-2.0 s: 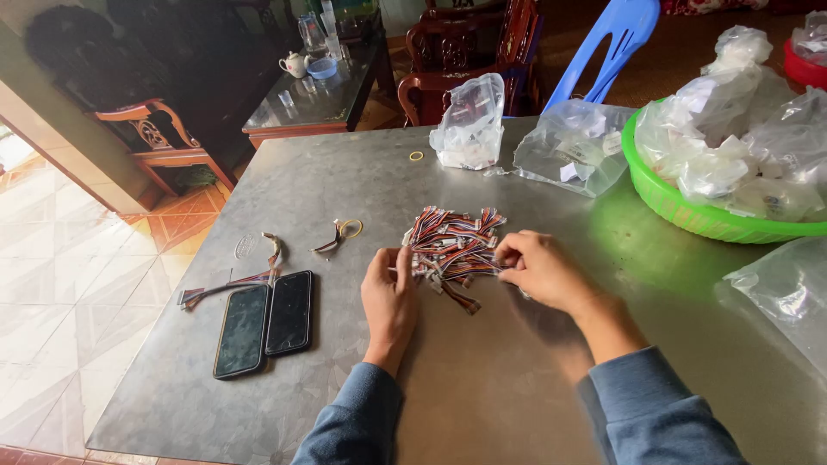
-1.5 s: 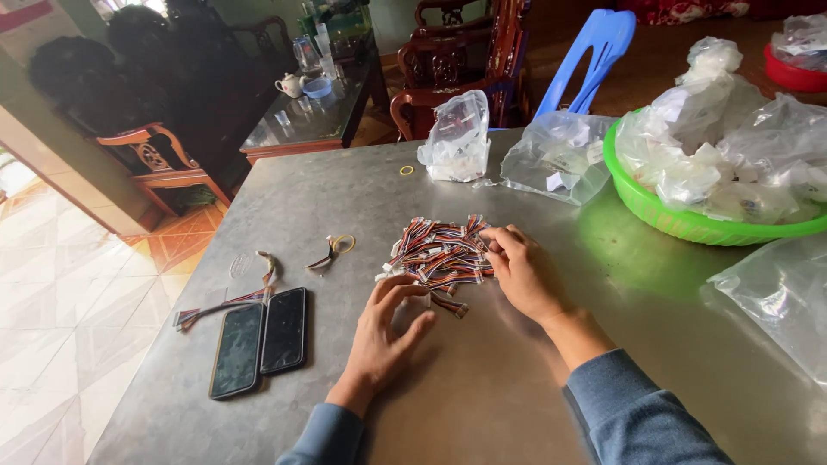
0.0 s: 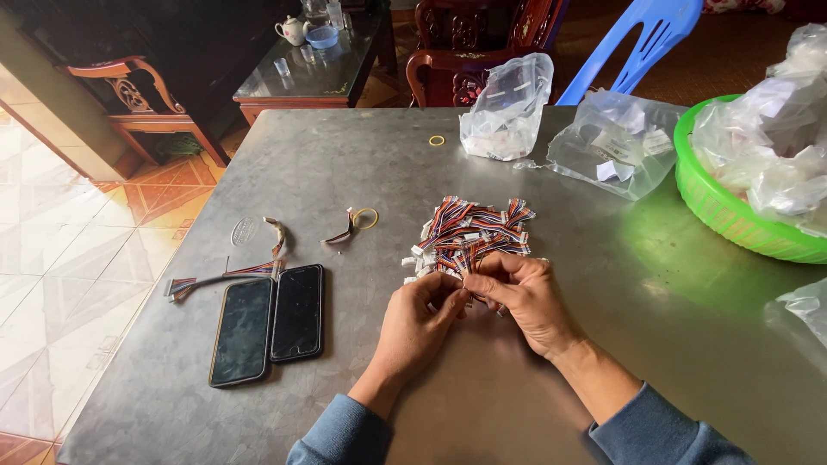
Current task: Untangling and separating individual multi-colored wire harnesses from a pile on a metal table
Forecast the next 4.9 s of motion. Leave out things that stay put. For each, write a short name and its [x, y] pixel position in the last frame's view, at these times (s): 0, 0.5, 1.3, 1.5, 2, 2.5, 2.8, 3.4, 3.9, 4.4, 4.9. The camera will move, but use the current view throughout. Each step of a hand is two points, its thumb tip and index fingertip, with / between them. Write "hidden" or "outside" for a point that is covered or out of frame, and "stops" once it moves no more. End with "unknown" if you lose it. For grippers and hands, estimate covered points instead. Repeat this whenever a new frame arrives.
multi-colored wire harness: [467, 278] [474, 283] [462, 263] [472, 265] [503, 252] [500, 251] [496, 259] [481, 267] stops
left hand: [467, 293]/[469, 295] [471, 299]/[471, 303] [459, 281]/[464, 295] [466, 289]/[472, 304] [437, 291]/[438, 286] [443, 290]/[437, 285] [453, 280]/[451, 271] [463, 282]/[456, 271] [452, 273]/[450, 259] [457, 277]/[459, 254] [459, 278]/[460, 255]
right hand: [460, 277]/[469, 283] [466, 274]/[477, 278] [473, 273]/[481, 280] [466, 276]/[480, 290] [496, 249]/[497, 248] [489, 262]/[489, 258] [484, 269]/[490, 266] [469, 283]/[473, 279] stops

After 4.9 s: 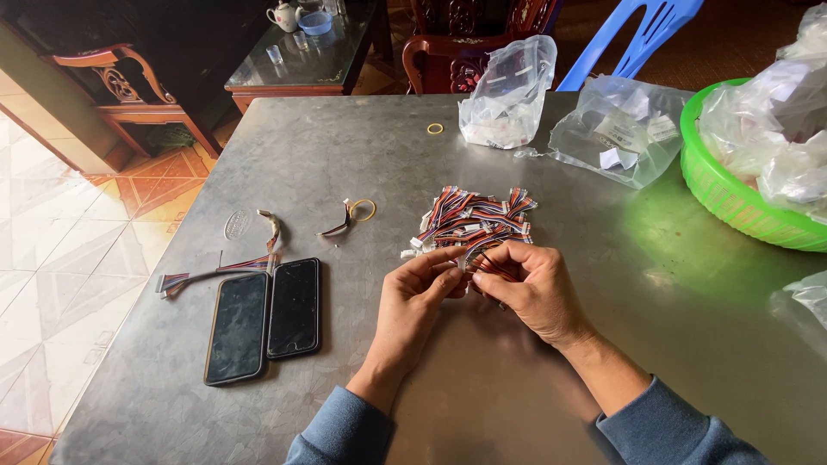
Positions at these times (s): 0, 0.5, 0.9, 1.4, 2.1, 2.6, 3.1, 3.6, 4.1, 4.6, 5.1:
small white connector housing: [460, 262] [456, 265] [460, 265] [460, 266] [461, 268] [460, 265] [458, 266] [459, 265] [466, 262] [474, 248] [466, 251]
left hand: [459, 271]/[460, 247] [456, 276]/[460, 255] [461, 266]/[463, 260] [465, 267]/[464, 263] [458, 278]/[463, 256] [458, 275]/[460, 252] [456, 274]/[457, 253] [457, 274]/[459, 253] [460, 277]/[460, 253] outside [655, 353]/[627, 317]
right hand: [470, 279]/[475, 274] [465, 278]/[469, 278] [466, 273]/[469, 273] [462, 278]/[465, 272] [475, 274]/[480, 268] [472, 276]/[478, 272] [470, 276]/[478, 273] [469, 274]/[475, 269] [470, 272]/[476, 265] [484, 255]/[484, 247] [476, 259]/[477, 250]

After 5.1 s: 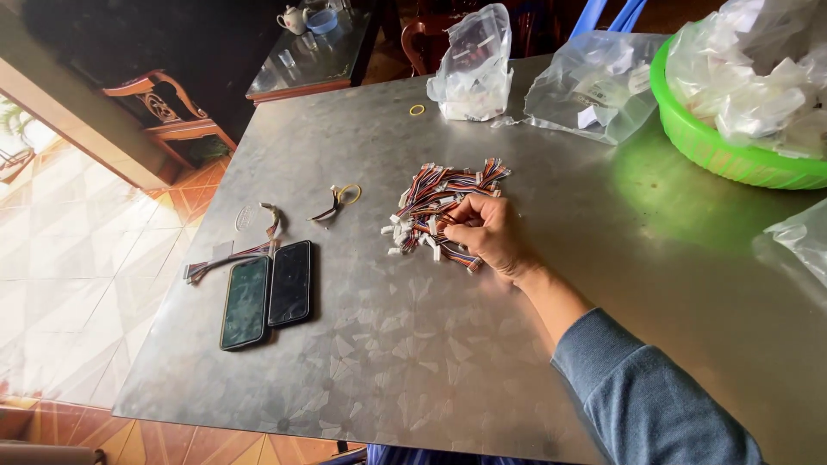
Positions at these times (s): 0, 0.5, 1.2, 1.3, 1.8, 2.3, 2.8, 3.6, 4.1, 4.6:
left hand: [497, 288]/[487, 262] [450, 238]/[449, 208] [429, 253]/[428, 216] [429, 252]/[430, 217] [430, 251]/[435, 231] [427, 245]/[430, 230] [425, 246]/[430, 228] [432, 245]/[437, 229] [435, 241]/[439, 234] [435, 244]/[438, 225]
right hand: [442, 231]/[444, 223] [444, 230]/[446, 222] [446, 238]/[445, 230] [446, 237]/[447, 230] [449, 246]/[453, 242] [446, 248]/[452, 247] [434, 246]/[441, 245] [441, 243]/[446, 240] stops

